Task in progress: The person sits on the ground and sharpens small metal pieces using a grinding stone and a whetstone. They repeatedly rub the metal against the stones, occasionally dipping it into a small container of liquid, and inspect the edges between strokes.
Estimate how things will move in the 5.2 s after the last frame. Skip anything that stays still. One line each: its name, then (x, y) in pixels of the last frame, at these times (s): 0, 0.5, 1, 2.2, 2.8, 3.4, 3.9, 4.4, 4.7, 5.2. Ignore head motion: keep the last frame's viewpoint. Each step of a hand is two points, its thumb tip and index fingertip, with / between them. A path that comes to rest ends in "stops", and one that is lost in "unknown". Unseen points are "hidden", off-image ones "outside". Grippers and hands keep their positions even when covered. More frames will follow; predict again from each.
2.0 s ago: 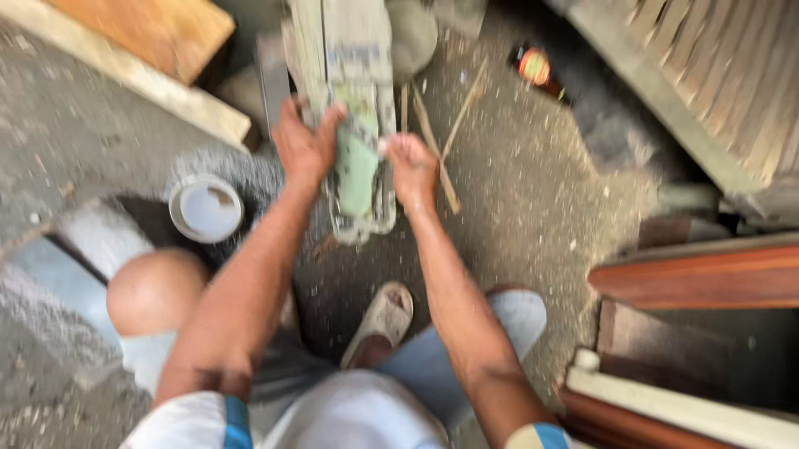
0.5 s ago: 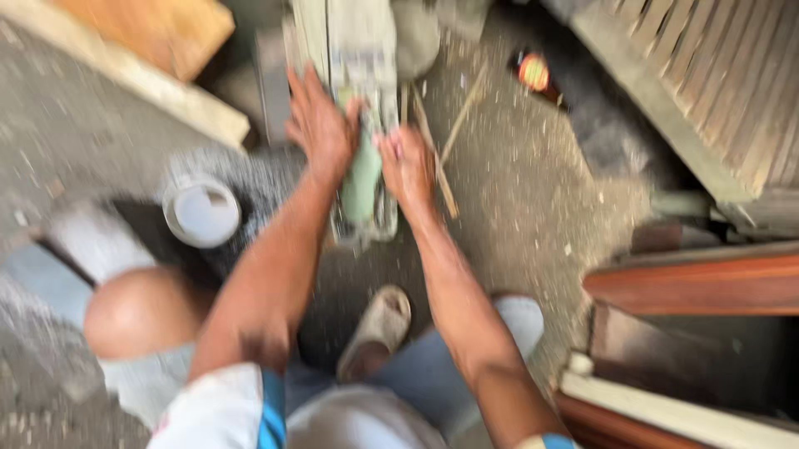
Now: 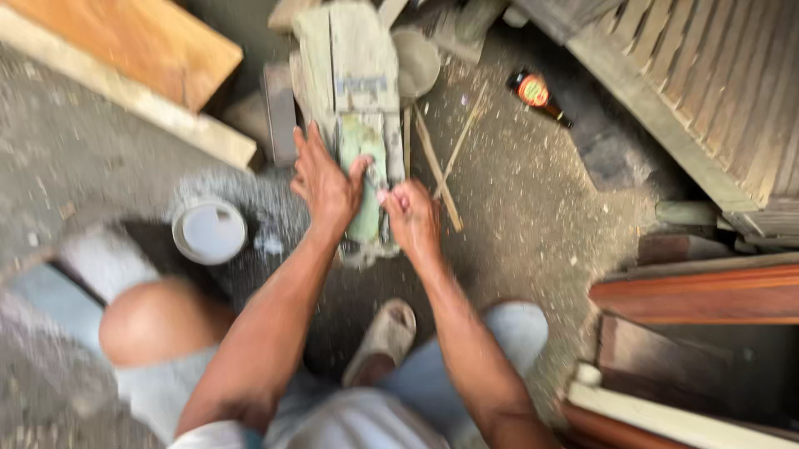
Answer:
small slotted metal planer blade: (373, 183) (371, 216) (358, 209) (365, 228) (391, 157) (376, 208) (375, 214) (358, 221) (356, 217) (358, 195)
left hand: (368, 153)/(306, 119) (367, 197)/(309, 158) (339, 204)/(324, 201) (350, 206)/(337, 211) (373, 167)/(332, 125) (367, 179)/(322, 125) (348, 214)/(362, 198) (332, 220)/(344, 230) (334, 207)/(342, 222) (343, 196)/(353, 209)
right hand: (382, 185)/(394, 196) (379, 224)/(392, 229) (379, 198)/(391, 204) (391, 202)/(404, 215) (404, 189)/(407, 198) (386, 214)/(395, 216) (387, 225)/(384, 239) (388, 221)/(374, 239) (368, 228)/(370, 231) (377, 217)/(374, 215)

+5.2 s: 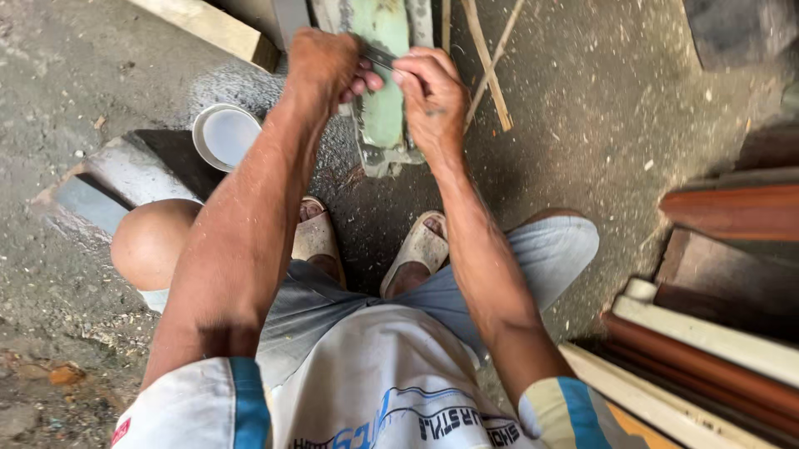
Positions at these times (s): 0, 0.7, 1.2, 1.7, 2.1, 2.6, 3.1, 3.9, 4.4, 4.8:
small slotted metal planer blade: (380, 61) (371, 32) (365, 10) outside outside outside (397, 72) (405, 92) (398, 114) (402, 68)
left hand: (361, 65)/(376, 83) (342, 35)/(359, 47) (344, 11)/(362, 27) (341, 6)/(363, 26) outside/(366, 15) outside (389, 24)/outside (396, 51)/(305, 10) (390, 45)/(300, 1) (396, 34)/outside
right hand: (406, 91)/(402, 88) (398, 75)/(396, 73) (397, 43)/(392, 50) (398, 19)/(395, 21) (405, 19)/(400, 24) outside (407, 75)/(418, 90) (410, 89)/(426, 100) (403, 99)/(421, 108) (410, 83)/(423, 92)

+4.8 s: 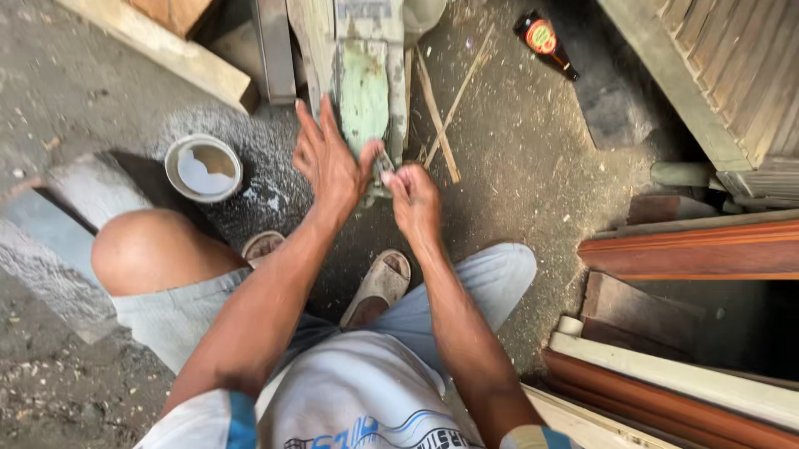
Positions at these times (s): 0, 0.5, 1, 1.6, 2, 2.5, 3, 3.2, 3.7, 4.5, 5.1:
small slotted metal planer blade: (383, 165) (373, 206) (365, 191) (363, 120) (359, 93) (359, 117) (364, 105) (341, 153) (156, 93) (152, 136) (240, 109)
left hand: (380, 141)/(321, 97) (357, 220)/(364, 211) (338, 176)/(345, 188) (342, 134)/(348, 150) (333, 127)/(342, 147) (338, 108)/(346, 131) (317, 80)/(330, 100) (334, 153)/(312, 109) (118, 105)/(87, 62) (186, 125)/(180, 122) (227, 98)/(221, 89)
right hand: (389, 176)/(398, 183) (405, 224)/(396, 230) (384, 199)/(387, 191) (391, 151)/(388, 149) (383, 141)/(379, 143) (382, 130)/(375, 136) (376, 122)/(391, 93) (364, 135)/(355, 151) (218, 120)/(218, 136) (142, 127)/(159, 149) (237, 109)/(239, 109)

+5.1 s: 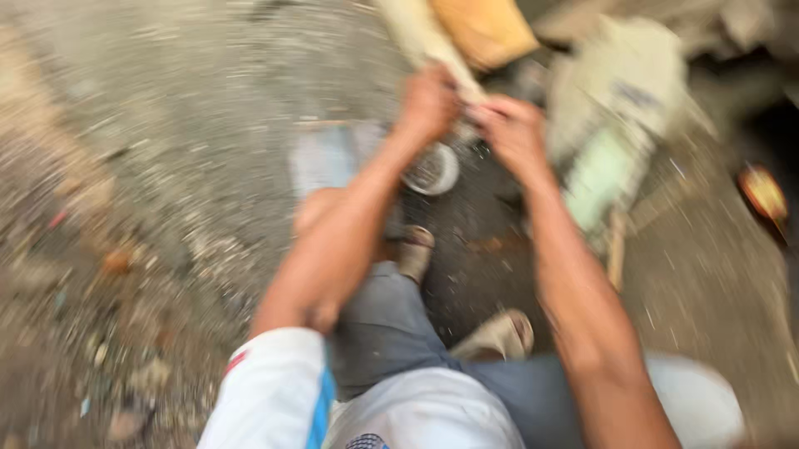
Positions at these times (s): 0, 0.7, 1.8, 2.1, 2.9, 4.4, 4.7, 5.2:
small slotted metal planer blade: (464, 110) (481, 93) (527, 196) (559, 218) (539, 186) (543, 201) (543, 177) (540, 192)
left hand: (455, 96)/(454, 87) (489, 108)/(487, 87) (516, 196)/(519, 182) (547, 209)/(554, 194) (563, 193)/(568, 172) (534, 170)/(529, 183) (528, 160)/(524, 174) (536, 152)/(523, 174)
right hand: (470, 110)/(468, 110) (520, 101)/(518, 104) (540, 209)/(561, 210) (573, 247)/(594, 251) (534, 208)/(528, 198) (567, 207)/(564, 202) (575, 197)/(566, 198) (568, 197)/(567, 193)

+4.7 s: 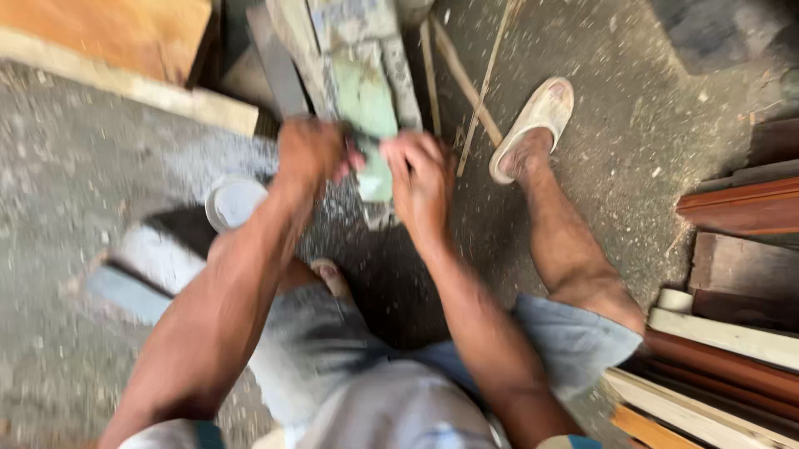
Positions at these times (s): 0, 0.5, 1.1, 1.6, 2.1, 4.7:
small slotted metal planer blade: (363, 140) (368, 161) (375, 95) (365, 158) (364, 119) (335, 142)
left hand: (345, 128)/(357, 141) (337, 119)/(348, 149) (373, 135)/(370, 153) (380, 153)/(361, 143) (327, 90)/(310, 104) (316, 134)/(296, 135)
right hand: (397, 145)/(395, 149) (389, 152)/(386, 147) (399, 129)/(394, 132) (391, 163)/(392, 164) (388, 142)/(388, 143) (355, 163)/(367, 176)

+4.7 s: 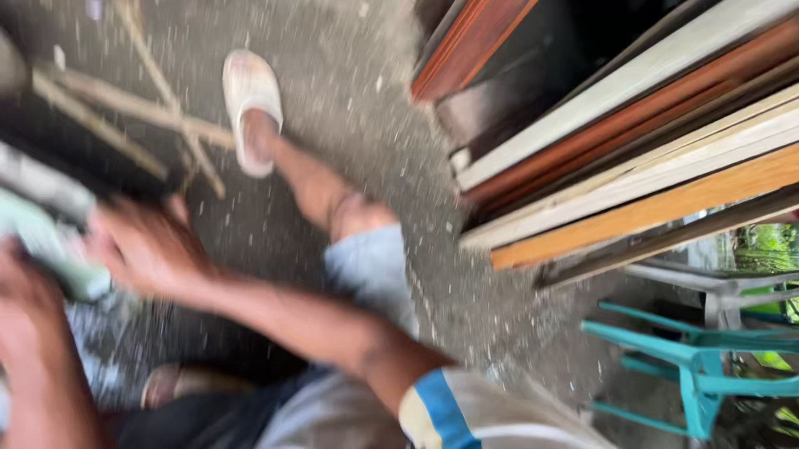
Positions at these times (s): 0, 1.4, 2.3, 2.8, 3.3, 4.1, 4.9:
small slotted metal planer blade: (50, 246) (102, 212) (152, 245) (145, 276) (62, 255) (109, 233) (73, 212)
left hand: (30, 254)/(17, 271) (61, 190)/outside (126, 266)/(154, 266) (82, 262)/(116, 261) (85, 278)/(120, 283) (131, 240)/(133, 237) (31, 209)/outside
right hand: (77, 251)/(112, 249) (144, 228)/(163, 222) (185, 248)/(186, 233) (135, 244)/(133, 243) (86, 250)/(87, 249) (119, 250)/(121, 247) (95, 195)/(107, 192)

